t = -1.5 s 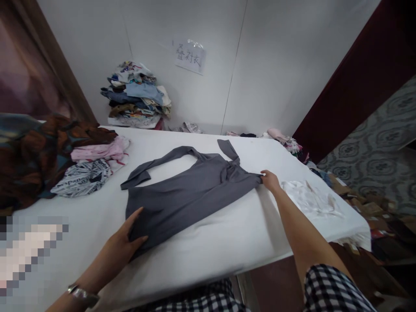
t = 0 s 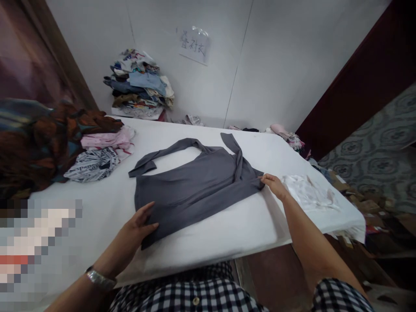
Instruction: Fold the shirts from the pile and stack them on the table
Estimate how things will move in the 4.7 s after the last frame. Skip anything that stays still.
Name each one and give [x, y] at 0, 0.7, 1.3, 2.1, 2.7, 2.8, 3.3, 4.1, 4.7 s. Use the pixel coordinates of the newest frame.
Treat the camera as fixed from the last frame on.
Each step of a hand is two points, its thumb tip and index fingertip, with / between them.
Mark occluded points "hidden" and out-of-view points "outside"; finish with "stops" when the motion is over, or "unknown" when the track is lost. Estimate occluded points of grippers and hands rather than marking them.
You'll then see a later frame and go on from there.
left hand: [157, 221]/[154, 202] [158, 215]/[153, 200] [156, 225]/[153, 205] [143, 175]/[145, 175] [167, 194]/[165, 184] [168, 206]/[169, 196] [146, 204]/[145, 200] [145, 206]/[142, 198] [162, 220]/[167, 200]
right hand: [261, 179]/[261, 182] [262, 183]/[258, 179] [237, 194]/[232, 191] [255, 177]/[257, 179] [250, 174]/[251, 171] [243, 176]/[241, 171] [248, 194]/[246, 192] [237, 195]/[234, 189] unknown

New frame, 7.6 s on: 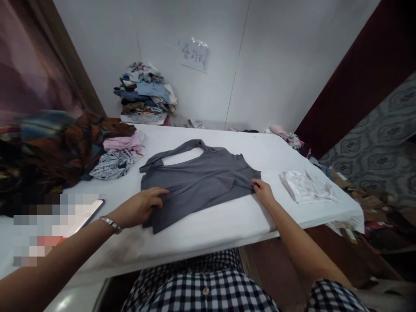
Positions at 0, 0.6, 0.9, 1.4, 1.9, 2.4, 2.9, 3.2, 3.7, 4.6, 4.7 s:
left hand: [152, 208]/[159, 210] [164, 187]/[162, 192] [163, 185]/[159, 191] [157, 199]/[159, 187] [161, 203]/[163, 193] [153, 208]/[168, 203] [145, 218]/[161, 211] [142, 221]/[161, 211] [141, 224]/[160, 213] [154, 220]/[158, 217] [156, 220]/[159, 216]
right hand: [254, 186]/[250, 181] [256, 182]/[253, 179] [258, 184]/[255, 183] [251, 181]/[245, 177] [240, 188]/[238, 179] [260, 193]/[252, 186] [272, 188]/[270, 181] [266, 186]/[265, 184] [262, 179]/[260, 180] [260, 186]/[257, 185] [260, 185]/[258, 184]

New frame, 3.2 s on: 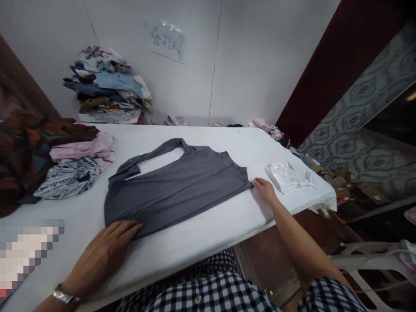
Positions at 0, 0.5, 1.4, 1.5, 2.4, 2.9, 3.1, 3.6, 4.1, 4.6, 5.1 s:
gray long-sleeved shirt: [181, 184] [182, 185] [180, 185] [180, 185] [195, 190] [192, 191] [188, 191] [190, 192] [188, 196] [185, 197] [190, 198]
left hand: [117, 244]/[142, 227] [116, 248]/[141, 229] [133, 241]/[138, 235] [135, 240]/[139, 234] [124, 176]/[119, 175] [114, 138]/[114, 132] [146, 178]/[159, 174] [156, 217]/[169, 211] [119, 213]/[130, 203] [94, 221]/[116, 205] [141, 193]/[149, 179]
right hand: [254, 181]/[253, 180] [250, 175]/[248, 176] [249, 182]/[246, 182] [249, 182]/[246, 180] [230, 190]/[229, 180] [229, 190]/[228, 180] [229, 189]/[228, 178] [186, 173]/[183, 169] [187, 153]/[184, 152] [215, 170]/[213, 170] [168, 184]/[157, 180]

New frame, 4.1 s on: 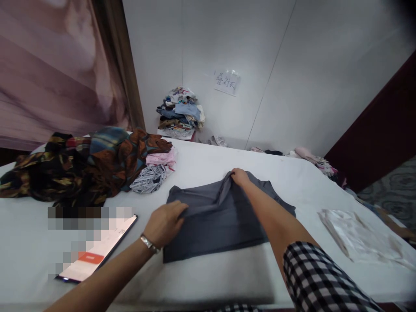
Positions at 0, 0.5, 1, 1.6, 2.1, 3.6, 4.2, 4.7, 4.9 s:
gray long-sleeved shirt: [226, 217] [225, 217] [233, 223] [229, 211] [231, 212] [231, 223] [227, 220] stops
left hand: [178, 217]/[187, 210] [162, 218]/[176, 208] [203, 206]/[209, 194] [193, 189]/[192, 189] [199, 189]/[194, 187] [200, 218]/[198, 215] [200, 203]/[196, 197] unknown
right hand: [232, 174]/[230, 172] [259, 198]/[256, 197] [220, 203]/[211, 196] [290, 113]/[288, 112] [315, 111]/[308, 113] [251, 153]/[245, 145] [267, 204]/[260, 199] [271, 187]/[270, 188] [264, 184]/[264, 185]

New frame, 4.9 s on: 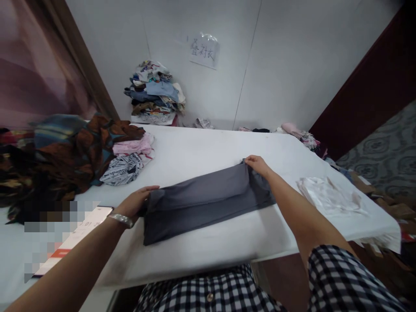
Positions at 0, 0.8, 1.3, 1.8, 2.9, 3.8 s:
left hand: [159, 190]/[163, 190] [154, 202]/[158, 198] [160, 199]/[158, 199] [159, 201]/[153, 204] unknown
right hand: [245, 163]/[245, 164] [249, 169]/[243, 168] [256, 166]/[252, 165] [224, 196]/[221, 183] [215, 204]/[211, 201] [203, 184]/[199, 182]

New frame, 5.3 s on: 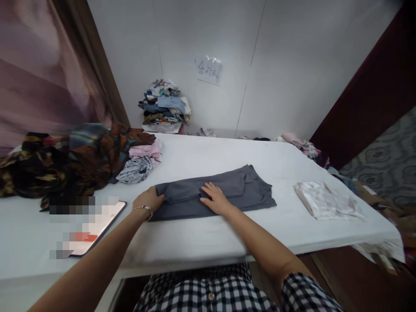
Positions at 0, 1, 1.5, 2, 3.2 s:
gray long-sleeved shirt: [214, 194] [233, 191] [202, 196] [219, 196] [221, 193]
left hand: [163, 195]/[158, 193] [197, 185]/[191, 191] [172, 183]/[168, 185] [218, 163]/[216, 168] unknown
right hand: [201, 199]/[201, 188] [214, 195]/[212, 183] [222, 187]/[218, 181] [240, 177]/[238, 175] [235, 185]/[235, 180]

